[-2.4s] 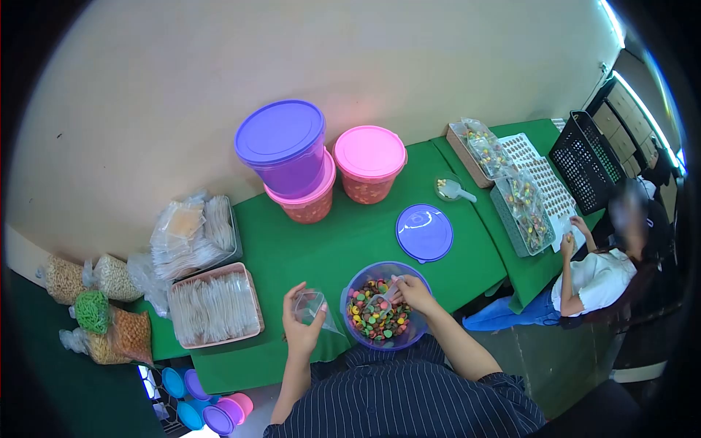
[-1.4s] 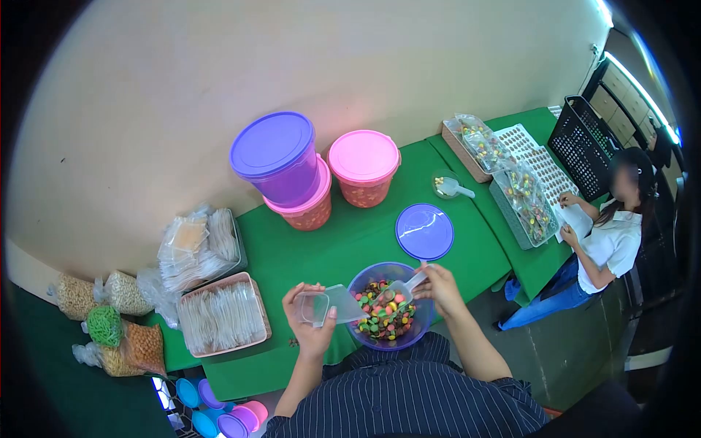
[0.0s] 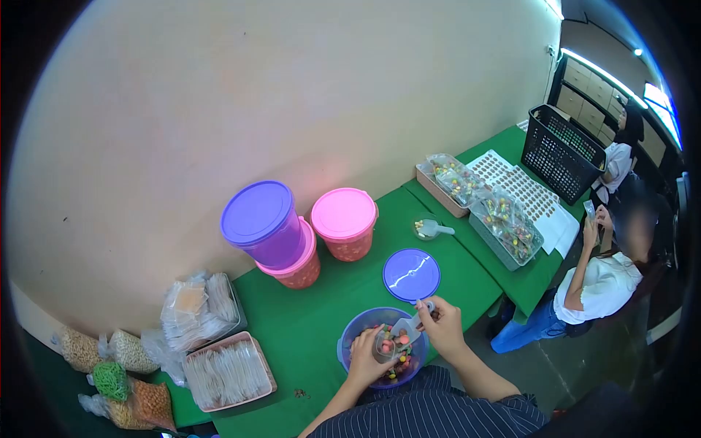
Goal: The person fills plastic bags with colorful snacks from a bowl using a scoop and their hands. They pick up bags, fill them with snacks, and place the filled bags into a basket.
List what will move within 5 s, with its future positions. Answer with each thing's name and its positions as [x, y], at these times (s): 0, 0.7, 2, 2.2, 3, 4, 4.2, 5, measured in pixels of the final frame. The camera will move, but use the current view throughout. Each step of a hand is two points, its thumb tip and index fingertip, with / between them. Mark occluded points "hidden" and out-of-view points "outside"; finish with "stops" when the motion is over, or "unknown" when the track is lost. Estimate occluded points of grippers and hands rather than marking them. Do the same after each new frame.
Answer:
clear plastic scoop: [406, 328] hidden [394, 338] [413, 320] [408, 321] [397, 356] stops
small clear zip bag: [386, 345] [358, 342] [328, 359] [348, 350] [371, 346] [367, 354] [364, 357] [358, 342]
left hand: [398, 358]/[384, 327] [372, 341]/[348, 324] [334, 362]/[308, 339] [362, 351]/[342, 331] [386, 353]/[360, 333] [353, 346]/[349, 336] [341, 348]/[335, 334] [362, 357]/[355, 341]
right hand: [419, 306]/[418, 310] [392, 350]/[392, 347] [415, 308]/[406, 316] [441, 292]/[430, 298] [427, 308]/[420, 306] [367, 340]/[365, 338] [365, 341]/[360, 341] [355, 353]/[355, 331]

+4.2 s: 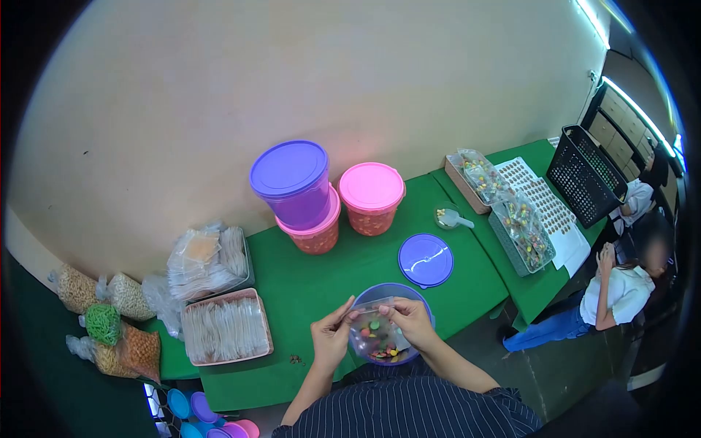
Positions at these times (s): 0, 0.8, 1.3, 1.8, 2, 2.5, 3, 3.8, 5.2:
clear plastic scoop: [401, 342] [401, 342] [401, 342] [401, 342] [401, 342] [401, 342] [401, 342] [401, 317] [402, 311]
small clear zip bag: [375, 327] [372, 311] [392, 338] [368, 314] [367, 310] [513, 234] [517, 217] stops
left hand: [355, 314]/[352, 298] [373, 327]/[369, 310] [378, 335]/[383, 321] [382, 329]/[376, 317] [375, 326]/[375, 315] [314, 313]/[327, 309] [257, 335]/[245, 330] [263, 324]/[239, 333] [254, 346]/[248, 338]
right hand: [381, 310]/[375, 310] [371, 320]/[374, 297] [403, 317]/[398, 318] [400, 331]/[397, 313] [399, 334]/[397, 323] [535, 248]/[531, 250] [489, 255]/[507, 242] [413, 345]/[410, 338] [414, 321]/[411, 318]

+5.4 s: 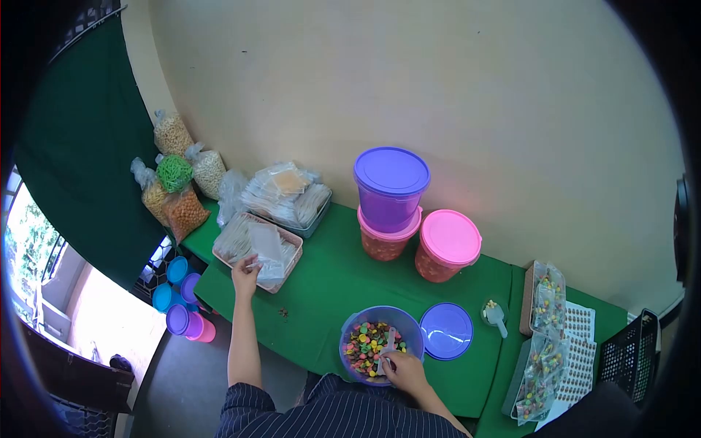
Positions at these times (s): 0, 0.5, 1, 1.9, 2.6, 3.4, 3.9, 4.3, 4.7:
small clear zip bag: [266, 251] [390, 333] [433, 315] [404, 338] [401, 344] [401, 358] [404, 360] [399, 356] [395, 347]
small clear zip bag: [266, 251] [388, 333] [354, 307] [268, 261] stops
left hand: [263, 267]/[258, 255] [374, 355]/[374, 333] [349, 316]/[354, 308] [348, 309]/[336, 279] [393, 353]/[393, 341] [410, 376]/[416, 338] [408, 375]/[406, 351] [397, 365]/[400, 348] [405, 348]/[406, 332]
right hand: [384, 362]/[386, 358] [400, 337]/[405, 327] [443, 328]/[437, 317] [424, 335]/[429, 322] [410, 349]/[404, 347] [400, 361]/[404, 370] [413, 359]/[413, 367] [412, 353]/[411, 347] [388, 372]/[405, 336]

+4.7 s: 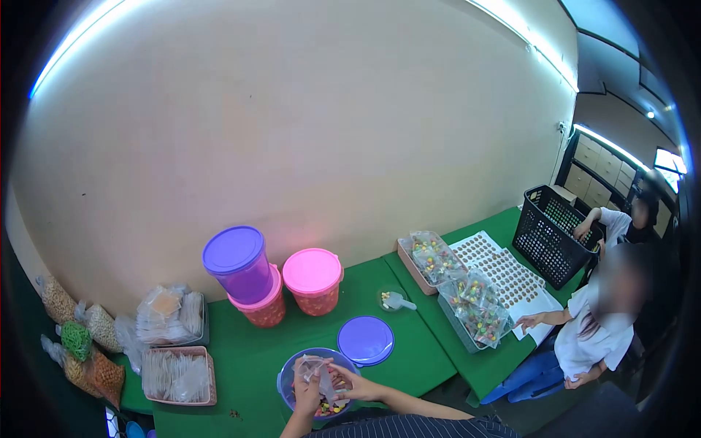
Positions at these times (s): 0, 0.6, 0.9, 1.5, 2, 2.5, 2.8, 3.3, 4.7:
clear plastic scoop: [341, 396] [341, 396] hidden hidden hidden [333, 390] [337, 387] [350, 385] [362, 365]
purple bowl of colorful snacks: [319, 382] [319, 382] [319, 382] [319, 382] [319, 382] [319, 382] [328, 382] [357, 378] [358, 374]
small clear zip bag: [320, 376] [318, 373] [323, 381] [312, 385] [312, 376] [240, 368] [266, 390] [312, 370] [317, 364]
left hand: [323, 370]/[316, 360] [320, 372]/[302, 367] [308, 378]/[295, 372] [317, 379]/[299, 372] [330, 375]/[295, 359] [252, 371]/[239, 354] [285, 386]/[281, 370] [335, 365]/[333, 353] [337, 362]/[338, 348]
right hand: [334, 397]/[325, 364] [330, 356]/[318, 359] [339, 358]/[322, 386] [330, 383]/[320, 363] [325, 397]/[320, 385] [338, 397]/[330, 390] [348, 397]/[344, 394] [370, 393]/[358, 389] [372, 365]/[373, 363]

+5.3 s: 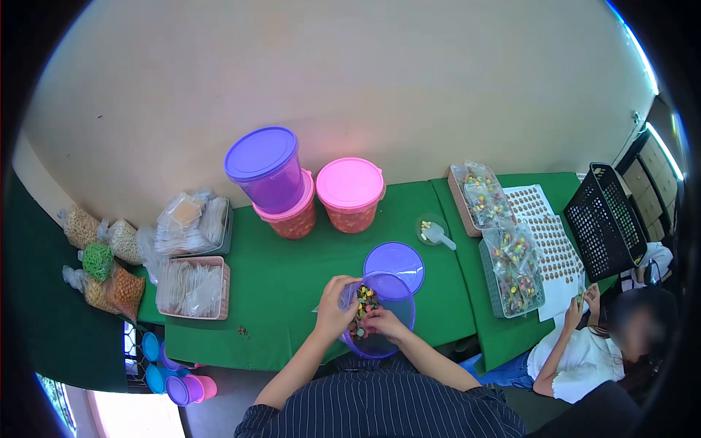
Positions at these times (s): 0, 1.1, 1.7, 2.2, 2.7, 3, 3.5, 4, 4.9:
clear plastic scoop: hidden [375, 302] [387, 299] [391, 300] [388, 307] [385, 306] [382, 305] [392, 297] [377, 312]
purple bowl of colorful snacks: [377, 315] [351, 306] stops
small clear zip bag: [336, 299] [303, 306] [332, 296] [361, 306] [351, 314] [351, 312] [364, 311] [364, 308] [346, 298]
left hand: [355, 299]/[358, 282] [313, 302]/[303, 292] [345, 298]/[319, 272] [370, 318]/[367, 283] [367, 321]/[372, 282] [367, 319]/[369, 280] [369, 319]/[365, 279] [370, 312]/[363, 290] [343, 291]/[333, 280]
right hand: [362, 320]/[361, 322] [395, 286]/[390, 289] [412, 284]/[406, 287] [417, 286]/[413, 289] [399, 294]/[398, 299] [396, 295]/[396, 298] [389, 299]/[390, 298] [413, 284]/[410, 287] [379, 313]/[379, 305]

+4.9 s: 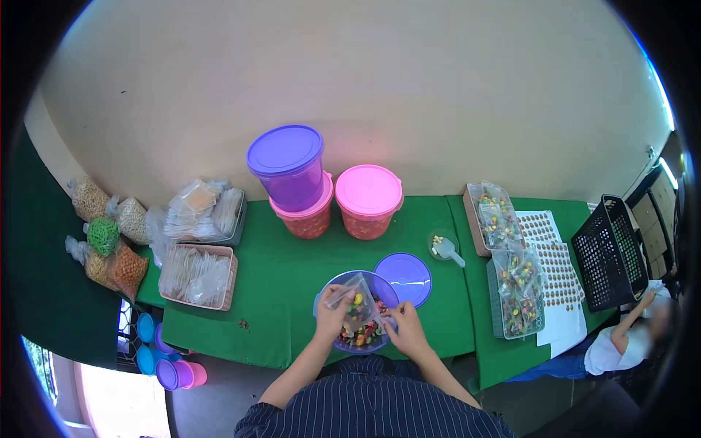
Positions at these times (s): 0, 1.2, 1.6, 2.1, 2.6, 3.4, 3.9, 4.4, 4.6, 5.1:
small clear zip bag: [355, 303] [384, 292] [381, 325] [484, 286] [516, 281] stops
small clear zip bag: [209, 281] [209, 281] [209, 281] [209, 281] [209, 281] [206, 278] [175, 278] [293, 291] [338, 316] [345, 316]
left hand: [354, 296]/[344, 284] [387, 320]/[380, 288] [365, 314]/[370, 309] [329, 303]/[335, 298] [236, 283]/[234, 276] [220, 292]/[217, 288] [173, 292]/[170, 291] [276, 291]/[274, 279] [325, 320]/[323, 300] [348, 325]/[337, 313]
right hand: [386, 322]/[387, 314] [389, 302]/[387, 288] [372, 311]/[380, 291] [502, 280]/[498, 274] [497, 300]/[506, 292] [435, 291]/[430, 284] [431, 289]/[425, 284] [396, 299]/[394, 284] [360, 326]/[353, 315] [372, 317]/[370, 298]

